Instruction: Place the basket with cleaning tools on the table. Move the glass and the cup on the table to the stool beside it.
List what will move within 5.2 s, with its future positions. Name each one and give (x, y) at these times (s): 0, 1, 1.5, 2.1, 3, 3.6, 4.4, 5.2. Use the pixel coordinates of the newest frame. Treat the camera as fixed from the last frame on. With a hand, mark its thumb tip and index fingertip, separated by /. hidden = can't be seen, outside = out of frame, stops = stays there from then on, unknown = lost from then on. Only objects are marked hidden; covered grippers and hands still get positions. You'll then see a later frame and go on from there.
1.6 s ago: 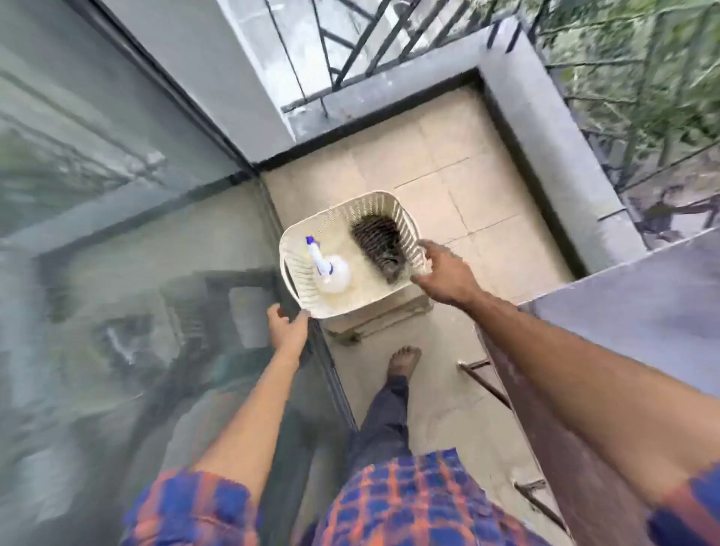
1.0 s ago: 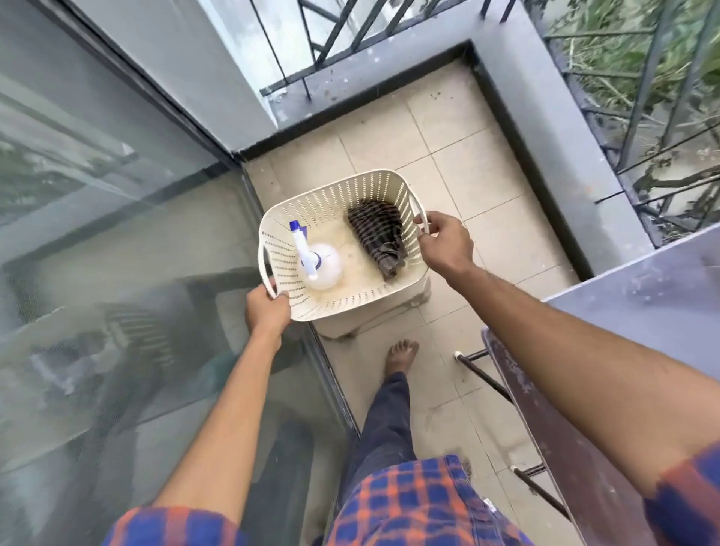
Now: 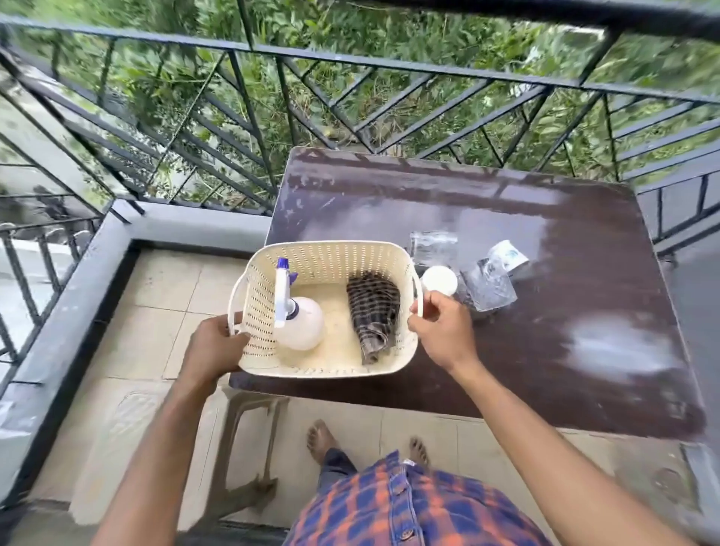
cream plastic basket: (326, 308) (341, 316) stops
clear glass with sticker: (433, 249) (433, 249) (448, 246) (446, 232) (83, 228) (98, 498) (148, 493) (156, 491)
clear textured glass: (488, 286) (488, 286) (489, 276) (505, 276) (265, 159) (102, 441) (162, 430) (166, 432)
left hand: (243, 343)/(254, 333) (391, 282)/(397, 276) (451, 258)/(452, 226) (459, 249)/(443, 210) (79, 218)/(33, 192) (120, 485)/(63, 511) (167, 484)/(121, 502) (72, 381)/(68, 379)
right hand: (411, 321)/(416, 319) (475, 286)/(487, 278) (474, 289)/(507, 267) (499, 284)/(524, 253) (261, 169)/(273, 129) (116, 473)/(92, 415) (175, 447)/(150, 415) (103, 375)/(110, 366)

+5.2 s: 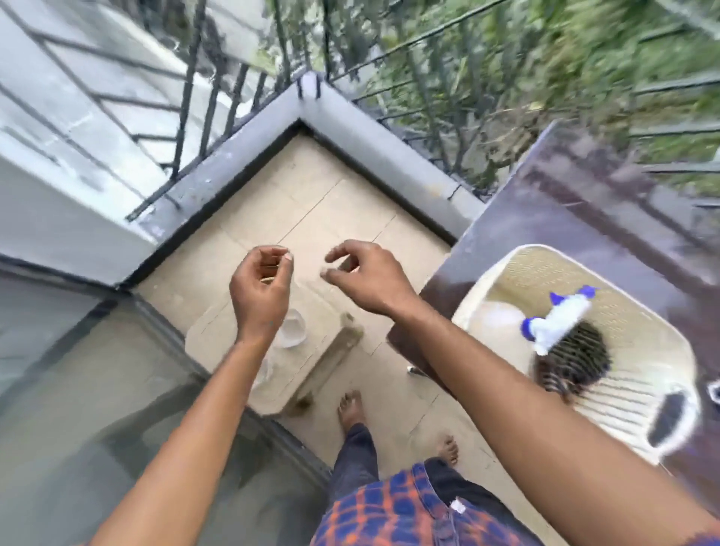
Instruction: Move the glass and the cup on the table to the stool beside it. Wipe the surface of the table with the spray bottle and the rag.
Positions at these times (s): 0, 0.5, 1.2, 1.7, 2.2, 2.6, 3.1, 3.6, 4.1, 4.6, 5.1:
cream cup: (656, 372) (656, 372) (662, 385) outside (665, 161) (248, 256) (214, 329) (223, 327) stops
white mug with blue print: hidden hidden outside outside (719, 179) (323, 183) (273, 276) (256, 291) stops
left hand: (288, 257)/(289, 255) outside (653, 400)/(658, 363) outside outside/(648, 106) (277, 258)/(219, 232) (233, 328)/(195, 326) (240, 337)/(211, 323) (224, 318)/(192, 307) (335, 223)/(336, 199) (546, 367)/(559, 296)
right hand: (321, 271)/(326, 264) outside outside outside (700, 192)/outside (310, 207)/(312, 156) (263, 292)/(264, 266) (258, 308)/(247, 283) (256, 284)/(252, 264) (353, 159)/(357, 150) (700, 273)/(702, 279)

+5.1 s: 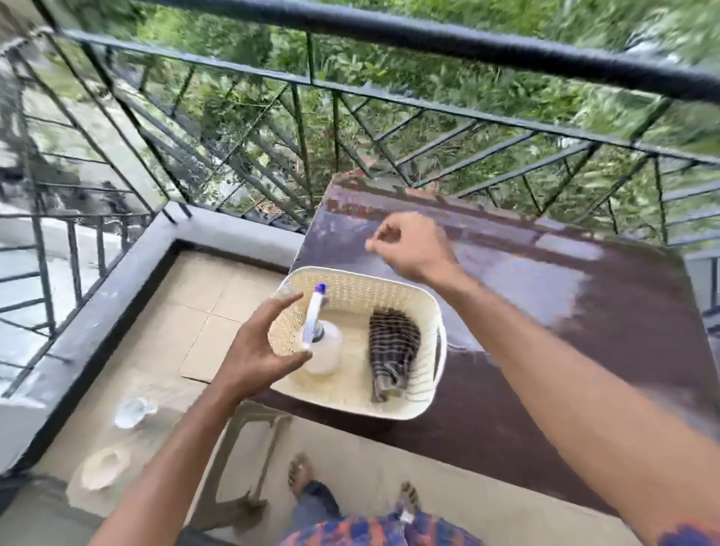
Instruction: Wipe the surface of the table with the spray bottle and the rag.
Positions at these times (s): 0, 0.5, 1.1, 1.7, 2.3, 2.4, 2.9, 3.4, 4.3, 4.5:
white spray bottle with blue nozzle: (319, 339) (324, 334) (344, 300) (565, 336) (555, 358) (559, 351) (565, 322) (569, 298) (562, 285) (559, 285)
dark checked rag: (393, 350) (395, 354) (411, 305) (613, 338) (574, 327) (614, 331) (571, 290) (609, 264) (672, 259) (656, 245)
left hand: (306, 357)/(301, 301) (345, 330)/(340, 295) (364, 228)/(376, 235) (601, 249)/(615, 268) (587, 280)/(577, 298) (585, 275)/(584, 293) (594, 250)/(590, 269) (596, 229)/(599, 244) (586, 222)/(591, 236) (580, 223)/(588, 235)
right hand: (369, 247)/(380, 250) (372, 353)/(379, 319) (419, 292)/(405, 269) (617, 340)/(620, 316) (575, 356)/(575, 328) (612, 356)/(615, 332) (570, 315)/(571, 291) (595, 278)/(607, 261) (659, 270)/(674, 258) (635, 253)/(655, 240)

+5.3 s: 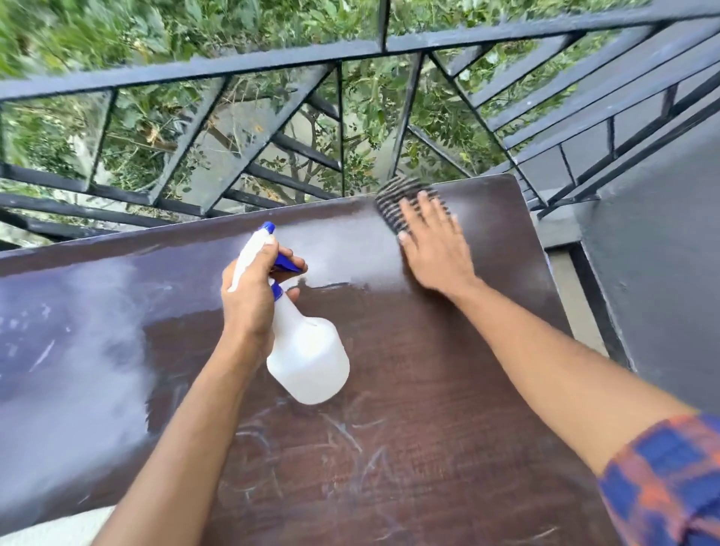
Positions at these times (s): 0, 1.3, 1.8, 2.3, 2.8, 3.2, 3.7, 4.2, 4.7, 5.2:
white spray bottle with blue nozzle: (303, 342) (207, 395) (200, 411) (198, 429) (218, 466) outside outside outside outside outside
dark checked rag: (407, 204) (269, 253) (247, 269) (262, 280) (282, 317) (372, 333) (439, 383) (535, 411) (621, 413) (637, 440)
left hand: (272, 238)/(292, 256) (158, 285)/(184, 299) (156, 304)/(180, 316) (156, 317)/(179, 333) (192, 350)/(209, 367) (243, 405)/(246, 428) (309, 449)/(312, 461) (425, 424)/(433, 445) (550, 426)/(555, 437) (550, 468)/(557, 476)
right hand: (405, 235)/(409, 202) (283, 288)/(268, 253) (262, 304)/(246, 270) (274, 315)/(260, 280) (306, 340)/(287, 314) (383, 332)/(367, 317) (453, 384)/(435, 359) (541, 406)/(541, 392) (633, 419)/(627, 392) (653, 451)/(643, 419)

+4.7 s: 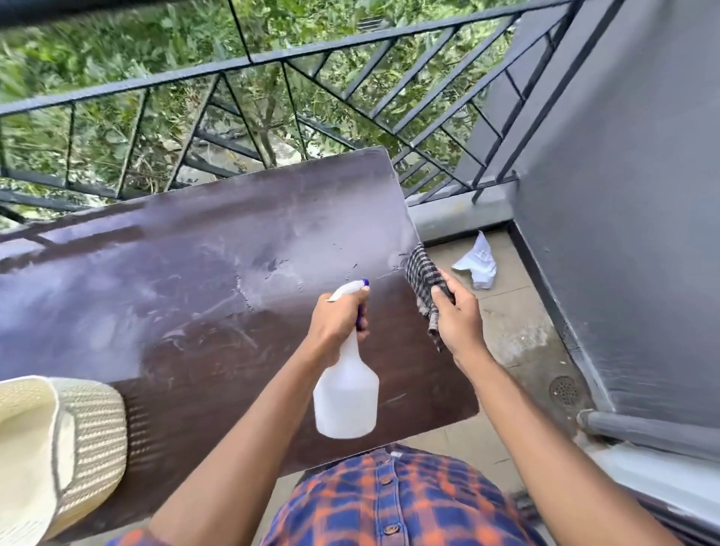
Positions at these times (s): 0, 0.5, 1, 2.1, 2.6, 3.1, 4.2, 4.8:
white spray bottle with blue nozzle: (347, 383) (347, 419) (255, 483) outside (291, 542) (371, 530) outside outside
dark checked rag: (426, 287) (444, 308) (366, 339) (325, 405) (397, 384) (484, 374) (407, 408) (342, 428)
left hand: (366, 293)/(368, 299) (369, 323)/(373, 327) (232, 380)/(239, 382) (221, 431)/(231, 454) (311, 415)/(314, 437) (411, 416)/(409, 431) (303, 480)/(301, 504) (201, 511)/(206, 542)
right hand: (434, 290)/(428, 271) (453, 313)/(448, 293) (376, 342)/(367, 321) (337, 405)/(322, 386) (407, 386)/(395, 364) (492, 374)/(489, 356) (416, 406)/(407, 384) (350, 427)/(338, 406)

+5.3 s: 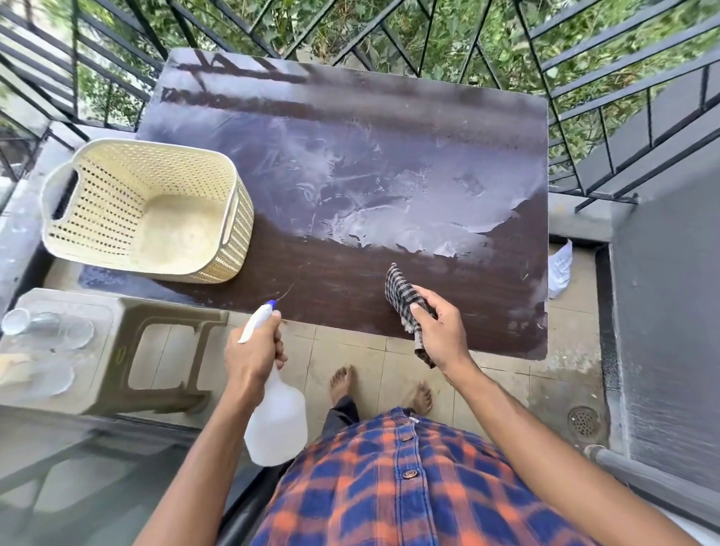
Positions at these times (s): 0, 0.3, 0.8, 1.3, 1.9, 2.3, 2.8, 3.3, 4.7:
white spray bottle with blue nozzle: (274, 410) (268, 406) (287, 412) (307, 406) (401, 397) (418, 390) (386, 401) (370, 387) (296, 363)
dark checked rag: (406, 306) (401, 306) (410, 307) (439, 310) (558, 335) (574, 328) (538, 291) (476, 307) (474, 281)
left hand: (277, 313)/(281, 334) (268, 310)/(274, 331) (313, 320)/(316, 336) (348, 318)/(352, 320) (477, 337)/(461, 361) (474, 323)/(465, 344) (402, 323)/(404, 345) (377, 299)/(382, 324) (309, 279)/(315, 304)
right hand: (414, 307)/(406, 289) (408, 307)/(399, 287) (416, 306)/(410, 287) (446, 310)/(442, 290) (566, 337)/(572, 320) (576, 337)/(579, 319) (515, 306)/(530, 300) (474, 339)/(473, 308) (467, 310)/(471, 284)

